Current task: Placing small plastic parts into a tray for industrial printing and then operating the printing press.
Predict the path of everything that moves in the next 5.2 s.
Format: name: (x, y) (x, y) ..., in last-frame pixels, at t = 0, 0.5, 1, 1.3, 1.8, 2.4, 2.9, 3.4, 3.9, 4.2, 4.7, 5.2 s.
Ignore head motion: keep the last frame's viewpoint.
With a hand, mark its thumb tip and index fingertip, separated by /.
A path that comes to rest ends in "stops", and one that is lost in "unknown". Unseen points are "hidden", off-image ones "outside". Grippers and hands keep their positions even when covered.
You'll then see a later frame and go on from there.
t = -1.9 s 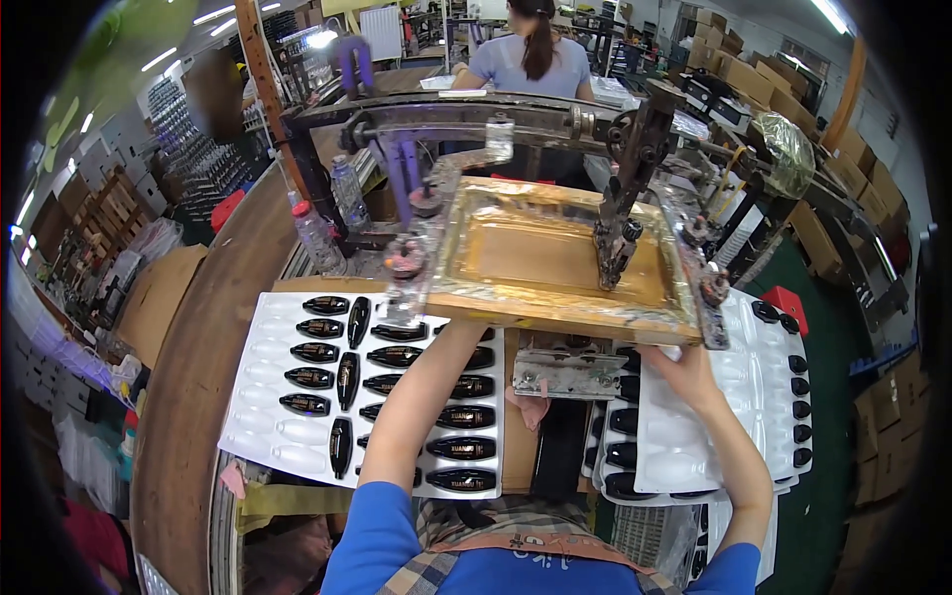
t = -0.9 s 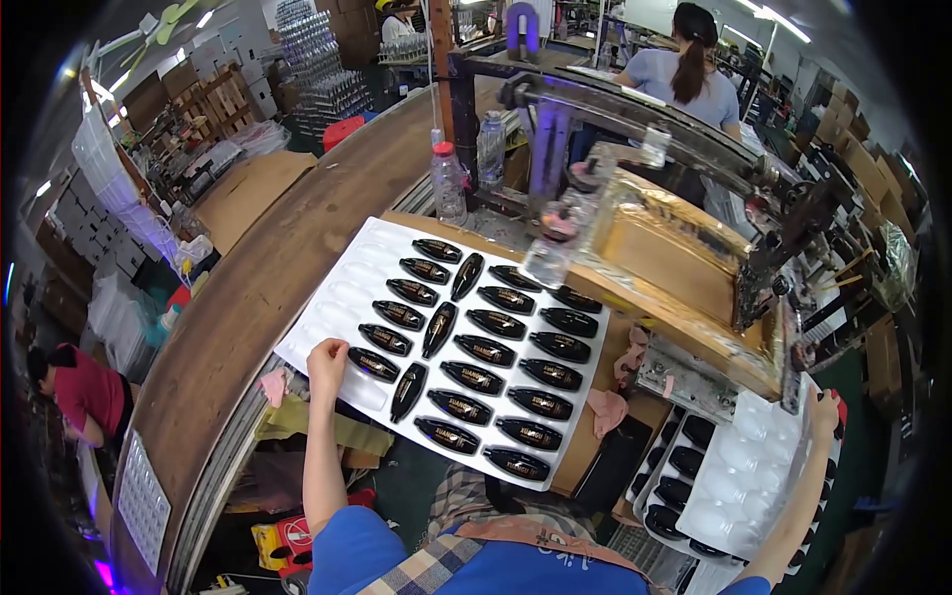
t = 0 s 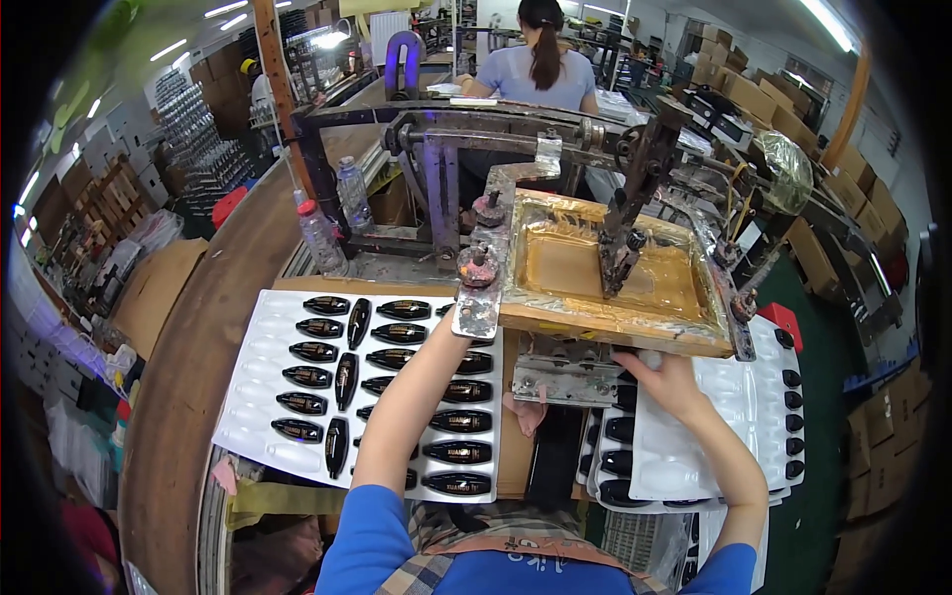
black oval plastic part: hidden (295, 430) (296, 456) stops
black oval plastic part: hidden hidden hidden hidden hidden (531, 383) (543, 446) (534, 454) (492, 453) (478, 446) (323, 303) (283, 305)
black oval plastic part: (794, 469) (794, 469) (794, 468) (794, 468) (793, 468) (796, 466) (801, 466) (721, 372) hidden hidden hidden hidden
black oval plastic part: (794, 445) (794, 445) (794, 445) (794, 445) (794, 445) (794, 445) (794, 445) (794, 445) (794, 445) (794, 445) (792, 430) (788, 415)
left hand: (514, 261)/(520, 257) (268, 412)/(271, 414) (268, 442)/(265, 447) (285, 402)/(285, 401) (537, 306)/(542, 286) (504, 323)/(503, 302) (522, 382)/(525, 378) (511, 394)/(513, 390) (456, 396)/(462, 391) (442, 390)/(449, 387) (298, 286)/(299, 284) (259, 296)/(257, 302)
right hand: (621, 361)/(632, 333) (655, 368)/(662, 344) (746, 385)/(754, 358) (793, 431)/(809, 416) (794, 470)/(802, 460) (791, 463)/(801, 457) (796, 462)/(809, 456) (720, 391)/(733, 356) (569, 354)/(585, 336) (626, 369)/(643, 334) (798, 409)/(817, 402) (797, 434)/(803, 437)

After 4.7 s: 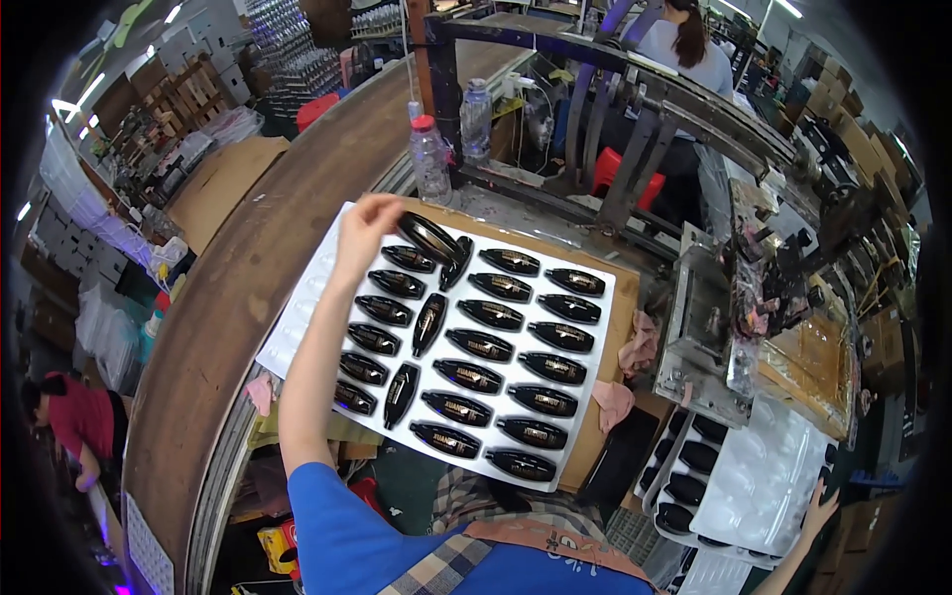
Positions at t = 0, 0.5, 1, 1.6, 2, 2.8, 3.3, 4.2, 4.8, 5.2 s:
black oval plastic part: (428, 235) (366, 222) stops
black oval plastic part: hidden hidden hidden hidden (450, 236) (362, 244) hidden hidden hidden hidden
black oval plastic part: (812, 506) (816, 491) (819, 475) hidden hidden hidden hidden hidden hidden hidden
black oval plastic part: (839, 412) (839, 412) (839, 412) (839, 412) (839, 412) (839, 412) (839, 412) (845, 399) (769, 433) (776, 439)
left hand: (399, 209)/(399, 206) (340, 207)/(337, 213) (514, 220)/(518, 209) (668, 246)/(670, 243) (421, 194)/(414, 211) (328, 220)/(319, 232) (600, 476)/(630, 461) (654, 525)/(680, 504) stops
right hand: (822, 486)/(838, 487) (811, 509)/(812, 514) (810, 485)/(824, 472) (722, 395)/(742, 366) (691, 390)/(709, 359) (744, 467)/(759, 447) (755, 455)/(763, 440) (837, 399)/(847, 393) (766, 442)/(792, 415) (813, 465)/(831, 469)

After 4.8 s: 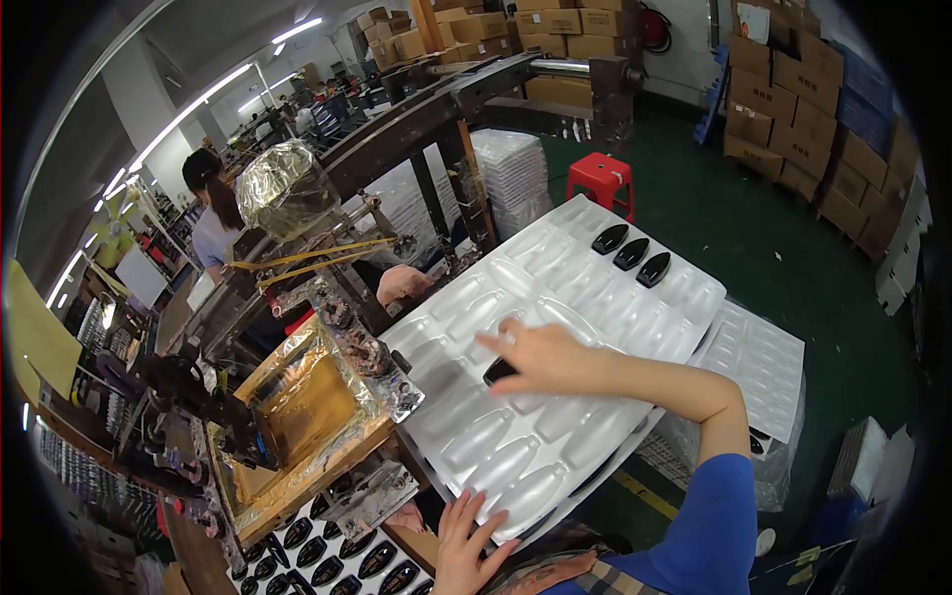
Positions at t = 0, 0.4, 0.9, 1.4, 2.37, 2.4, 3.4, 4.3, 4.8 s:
black oval plastic part: (610, 238) (610, 238) (610, 238) (610, 238) (564, 249) (545, 264) hidden hidden hidden
black oval plastic part: (631, 253) (631, 253) (636, 253) (571, 329) (540, 385) stops
black oval plastic part: (653, 269) (653, 270) (654, 271) (596, 348) (590, 386) (590, 386) (590, 386) (541, 349) hidden
left hand: (511, 543)/(504, 517) (513, 541)/(503, 516) (523, 541)/(509, 515) (519, 540)/(506, 516) (338, 502)/(323, 489) (326, 490)/(308, 475) outside (261, 527)/(253, 516) (269, 453)/(270, 439)
right hand: (504, 383)/(498, 330) (611, 266)/(634, 230) (635, 273)/(633, 241) (581, 357)/(564, 310) (569, 253)/(569, 228) (552, 278)/(548, 249) (458, 426)/(442, 380) (536, 393)/(519, 346) (370, 460)/(365, 423)

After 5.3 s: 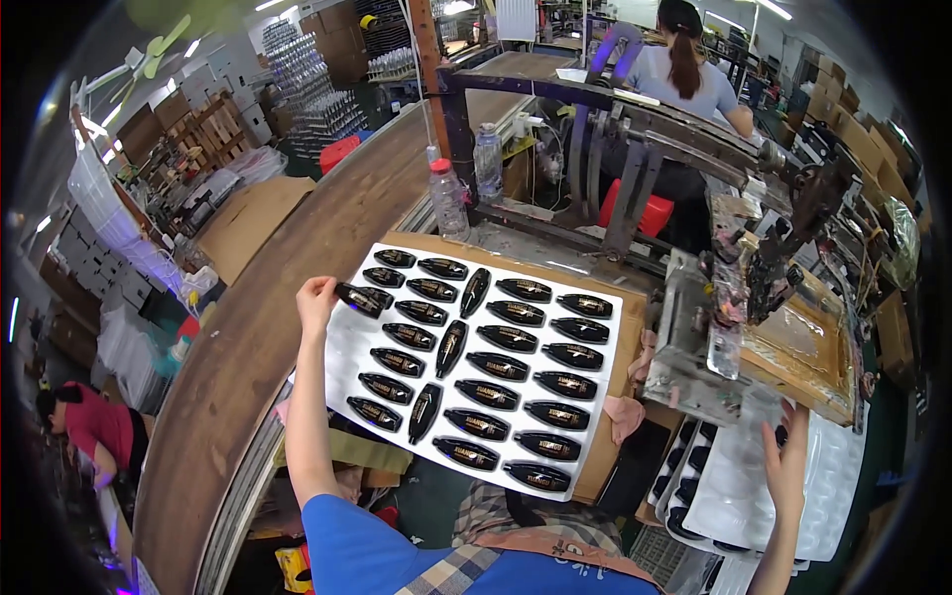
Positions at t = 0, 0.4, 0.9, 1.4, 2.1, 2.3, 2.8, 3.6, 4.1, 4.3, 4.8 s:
black oval plastic part: (779, 436) (779, 436) (779, 436) (779, 436) (791, 439) (805, 433) hidden hidden hidden hidden hidden
black oval plastic part: (782, 470) (781, 471) (776, 410) hidden hidden hidden hidden (328, 351) (338, 361) stops
black oval plastic part: hidden hidden hidden (473, 300) (347, 340) stops
left hand: (333, 279)/(334, 280) (340, 297)/(338, 299) (648, 296)/(657, 280) (447, 266)/(451, 266) (322, 318)/(311, 322) (404, 289)/(394, 279) (678, 280)/(678, 269) (301, 329)/(306, 334) (321, 341)/(315, 350) (359, 308)/(350, 308) (662, 292)/(665, 278)
right hand: (764, 434)/(790, 396) (787, 493)/(801, 459) (758, 415)/(781, 378) (724, 393)/(739, 363) (796, 462)/(808, 426) (793, 458)/(812, 427) (731, 392)/(748, 360) (780, 446)/(800, 411) (779, 465)/(791, 435) (778, 474)/(786, 450) (740, 533)/(757, 506)

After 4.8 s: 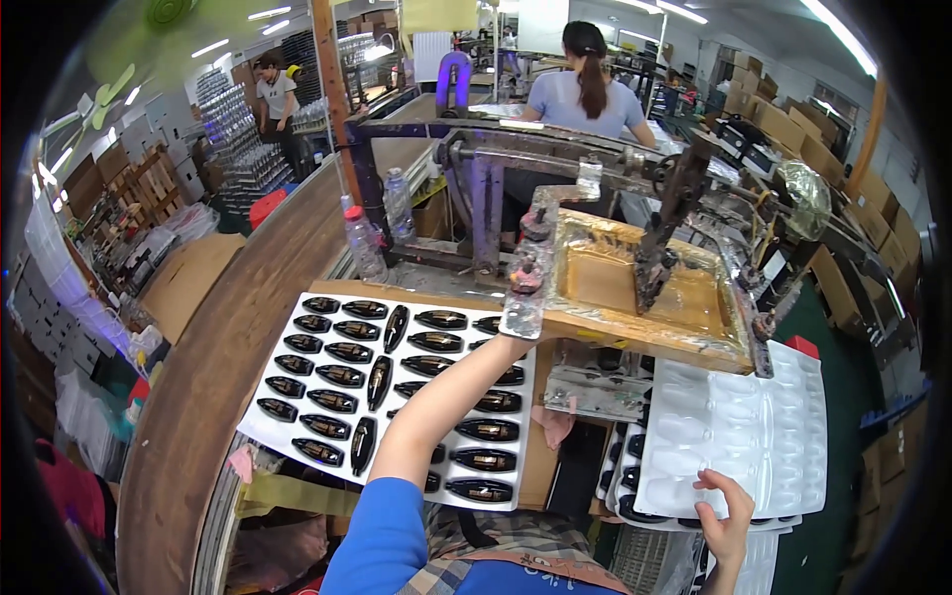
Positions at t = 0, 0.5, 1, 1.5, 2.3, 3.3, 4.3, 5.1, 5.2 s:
white molded plastic tray: (390, 396) (390, 396) (390, 396) (390, 396) (390, 396) (378, 393) (248, 409) (178, 467) (177, 464)
black oval plastic part: hidden (494, 338) (267, 411) (271, 427) stops
left hand: (566, 299)/(569, 287) (474, 294)/(482, 288) (238, 392)/(245, 395) (249, 402)/(247, 421) (253, 409)/(244, 418) (240, 413)/(254, 419) (173, 472)/(180, 465) (181, 578)/(182, 573) (184, 577)/(185, 572)
right hand: (699, 505)/(709, 476) (688, 510)/(689, 490) (563, 539)/(546, 525) (533, 534)/(525, 524) (521, 537)/(515, 529) (537, 501)/(528, 490) (392, 448)/(382, 434) (259, 428)/(253, 425) (258, 422)/(252, 418)

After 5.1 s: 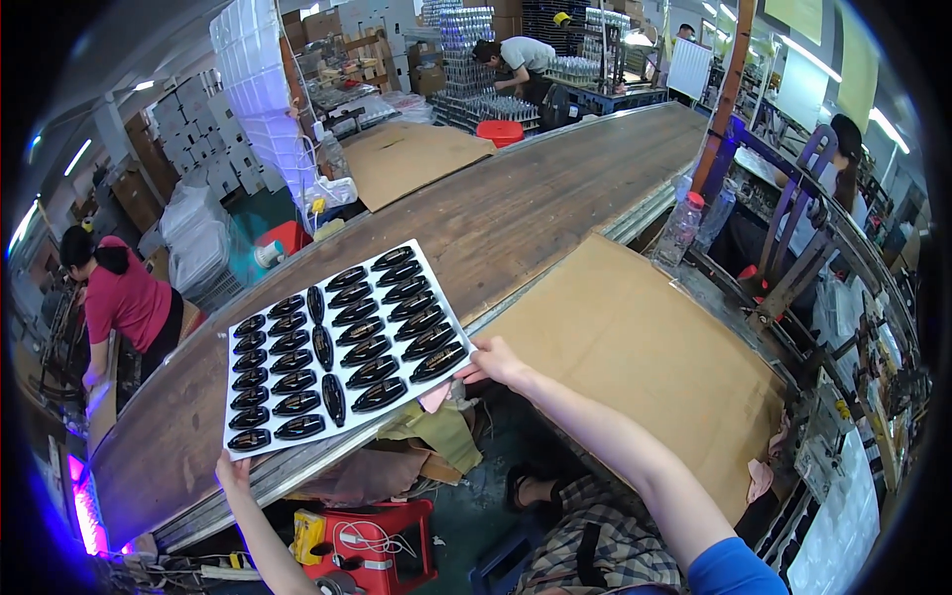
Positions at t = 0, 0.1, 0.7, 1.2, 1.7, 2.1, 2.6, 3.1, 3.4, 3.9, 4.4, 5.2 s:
white molded plastic tray: (330, 350) (330, 346) (355, 305) (351, 301) (351, 307) (861, 493) stops
white molded plastic tray: (836, 521) (836, 521) (836, 521) (836, 521) (836, 521) (836, 521) hidden hidden hidden (879, 472) (517, 338) (663, 380)
black oval plastic part: hidden hidden hidden hidden hidden (819, 553) (819, 553) (819, 553) (814, 553) (806, 553) (798, 552) hidden
left hand: (224, 447)/(228, 442) (228, 448)/(233, 442) (275, 419)/(281, 409) (276, 415)/(278, 403) (274, 404)/(268, 397) (707, 447)/(712, 442) (780, 552)/(771, 553) (806, 557)/(808, 552) unknown
right hand: (472, 354)/(459, 346) (472, 347)/(460, 337) (504, 344)/(493, 334) (543, 436)/(522, 434) (694, 537)/(680, 529) outside/(731, 586) outside/(797, 594) unknown

